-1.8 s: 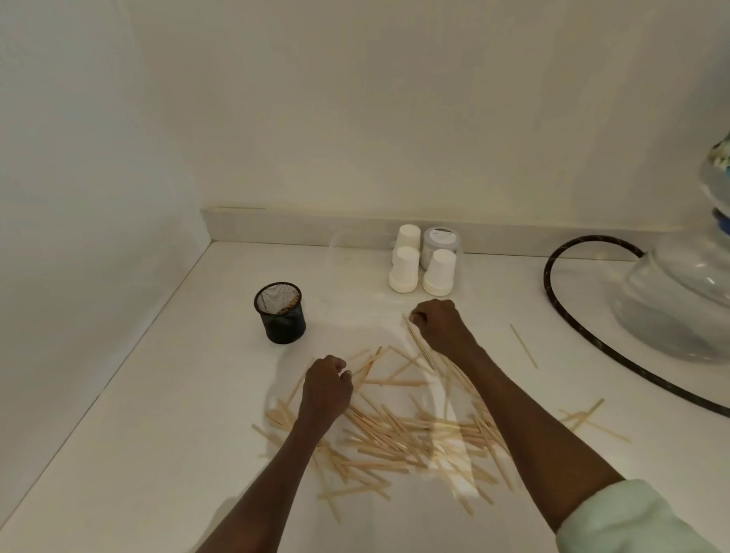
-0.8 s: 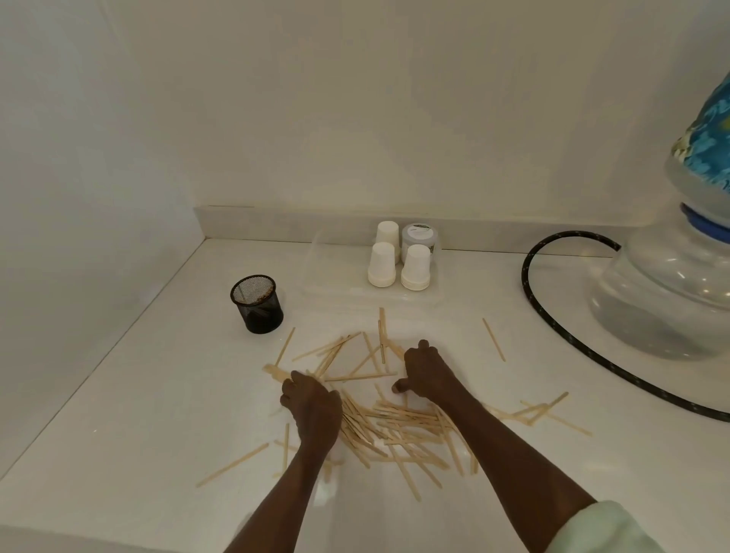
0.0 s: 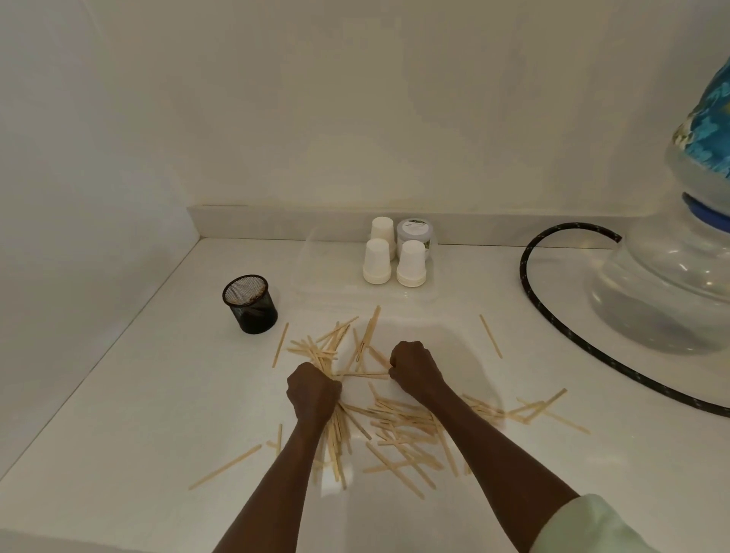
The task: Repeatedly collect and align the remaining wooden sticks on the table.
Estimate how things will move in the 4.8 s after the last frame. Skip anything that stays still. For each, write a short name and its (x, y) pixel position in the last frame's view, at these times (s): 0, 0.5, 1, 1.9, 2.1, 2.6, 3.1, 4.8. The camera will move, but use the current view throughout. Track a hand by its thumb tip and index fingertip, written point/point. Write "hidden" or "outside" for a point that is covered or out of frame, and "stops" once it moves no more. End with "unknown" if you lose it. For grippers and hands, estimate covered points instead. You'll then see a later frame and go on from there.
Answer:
bundle of wooden sticks: (326, 382) (333, 371) (337, 374) (337, 348) (333, 347) (323, 326) (326, 314) (293, 304)
left hand: (334, 387)/(322, 384) (338, 377)/(321, 378) (338, 372)/(335, 381) (338, 344)/(350, 344) (329, 339)/(339, 334) (310, 279)/(319, 314) (332, 278)/(335, 310) (305, 305)/(305, 302)
right hand: (395, 371)/(400, 371) (391, 369)/(396, 364) (369, 359)/(377, 357) (349, 336)/(343, 340) (342, 331)/(336, 335) (362, 329)/(335, 343) (353, 304)/(316, 308) (279, 292)/(270, 272)

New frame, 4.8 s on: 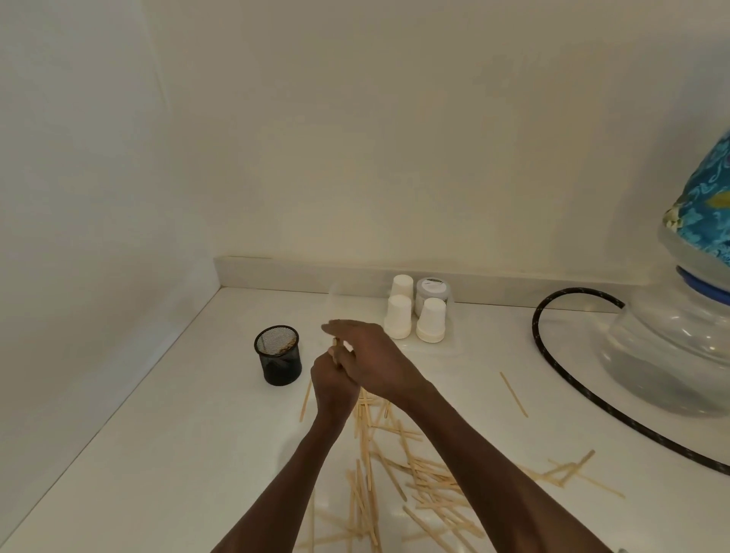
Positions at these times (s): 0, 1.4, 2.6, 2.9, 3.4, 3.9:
bundle of wooden sticks: (339, 356) (331, 361) (282, 347) stops
left hand: (346, 357)/(351, 354) (344, 361)/(339, 371) (321, 398)/(321, 379) (340, 404)/(342, 386) (320, 413)/(317, 400) (318, 407)/(316, 408)
right hand: (335, 344)/(323, 324) (332, 348)/(321, 347) (326, 316)/(318, 316) (384, 358)/(392, 357) (370, 386)/(389, 395) (367, 392)/(368, 390)

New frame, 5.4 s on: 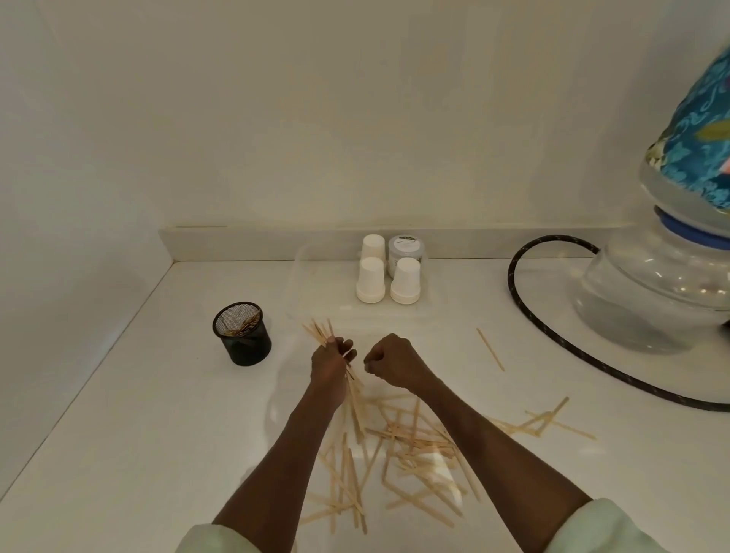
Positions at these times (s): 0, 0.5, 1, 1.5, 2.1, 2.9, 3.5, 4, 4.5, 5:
bundle of wooden sticks: (339, 359) (326, 335) (339, 336) (358, 376) (395, 382) (372, 366) (384, 343) (388, 294) (393, 300) (390, 301)
left hand: (332, 341)/(346, 344) (320, 313)/(334, 313) (332, 317)/(342, 306) (357, 363)/(364, 352) (380, 336)/(408, 366) (371, 347)/(386, 340) (360, 291)/(382, 310) (391, 276)/(402, 293) (405, 264)/(416, 305) (405, 268)/(414, 307)
right hand: (368, 367)/(368, 367) (425, 395)/(448, 377) (463, 450)/(466, 415) (462, 411)/(462, 415) (415, 362)/(417, 354) (383, 349)/(371, 337) (416, 339)/(382, 354) (418, 308)/(383, 309) (417, 304)/(385, 301) (425, 305)/(383, 302)

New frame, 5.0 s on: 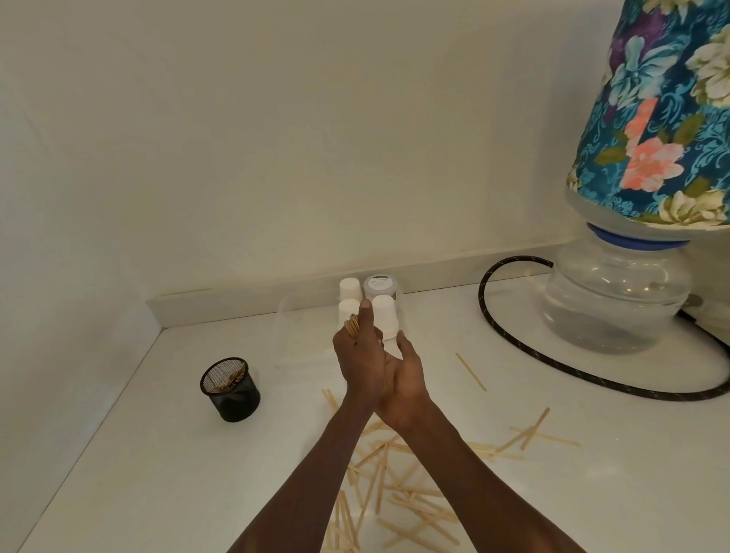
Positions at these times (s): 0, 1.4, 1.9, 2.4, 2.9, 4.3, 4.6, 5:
bundle of wooden sticks: (357, 336) (337, 356) (306, 372) (250, 355) (221, 363) (229, 379) stops
single wooden stick: (471, 371) (471, 371) (471, 371) (471, 371) (471, 371) (470, 371) (447, 394) (447, 397)
left hand: (365, 304)/(379, 339) (352, 355)/(365, 363) (311, 379)/(306, 391) (288, 396)/(276, 398) (289, 406)/(289, 417) (340, 426)/(337, 402) (359, 439)/(359, 437) (366, 434)/(352, 421)
right hand: (392, 336)/(355, 339) (334, 326)/(323, 313) (304, 370)/(299, 369) (258, 335)/(253, 336) (228, 349)/(225, 354) (471, 387)/(474, 381) (454, 407)/(452, 405) (507, 422)/(544, 414)

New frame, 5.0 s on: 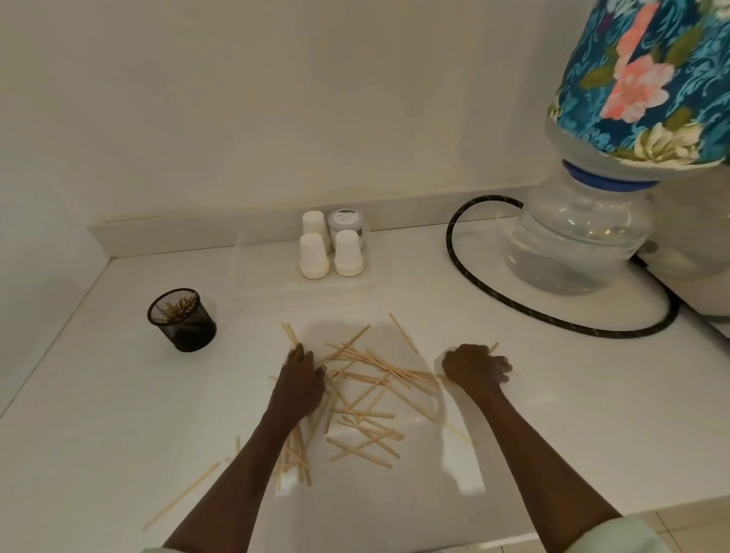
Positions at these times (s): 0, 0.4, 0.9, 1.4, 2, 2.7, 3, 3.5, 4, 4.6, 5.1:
bundle of wooden sticks: (300, 353) (308, 361) (308, 374) (314, 365) (320, 358) (303, 342) (294, 338) (293, 340) (326, 327) (317, 319) (312, 319)
loose pile of wooden sticks: (354, 405) (355, 405) (347, 404) (350, 412) (338, 425) stops
left hand: (321, 364)/(309, 352) (325, 375)/(317, 360) (309, 391)/(274, 379) (331, 371)/(311, 369) (311, 370)/(310, 372) (303, 353)/(307, 353) (293, 352)/(297, 348) (297, 336)/(307, 344) (323, 326)/(338, 326) (321, 320)/(332, 313) (312, 316)/(323, 307)
right hand: (457, 354)/(493, 348) (394, 346)/(418, 325) (378, 346)/(410, 343) (380, 360)/(381, 359) (389, 353)/(386, 357) (386, 350)/(383, 351) (383, 348)/(377, 348) (375, 335)/(383, 343) (328, 326)/(332, 337) (326, 312)/(325, 321) (317, 310)/(307, 310)

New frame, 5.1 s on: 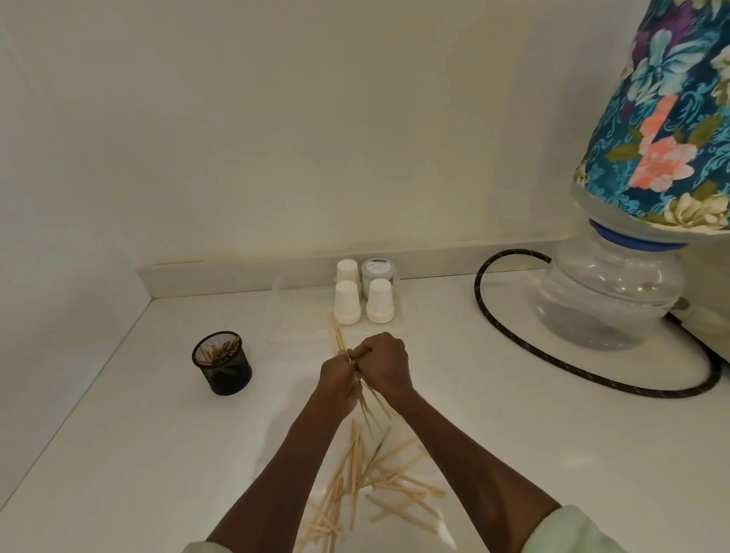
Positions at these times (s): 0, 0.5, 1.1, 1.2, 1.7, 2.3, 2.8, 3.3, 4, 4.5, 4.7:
bundle of wooden sticks: (354, 367) (353, 373) (350, 333) (350, 329) (351, 298) (357, 299) (350, 307) (357, 322) (347, 312) (343, 310) (329, 315)
left hand: (353, 364)/(363, 355) (351, 368)/(362, 366) (335, 305)/(356, 327) (336, 300)/(361, 319) (347, 287)/(364, 278) (362, 299)/(368, 283) (348, 286)/(354, 302) (364, 273)/(364, 305) (365, 283)/(367, 305) (368, 293)/(366, 320) (352, 312)/(359, 325)
right hand: (360, 358)/(350, 358) (357, 347)/(354, 355) (382, 349)/(349, 355) (382, 338)/(350, 340) (384, 305)/(357, 307) (381, 308)/(370, 312) (379, 314)/(362, 319) (375, 311)/(356, 310) (377, 304)/(341, 300) (368, 300)/(335, 299) (359, 299)/(338, 301)

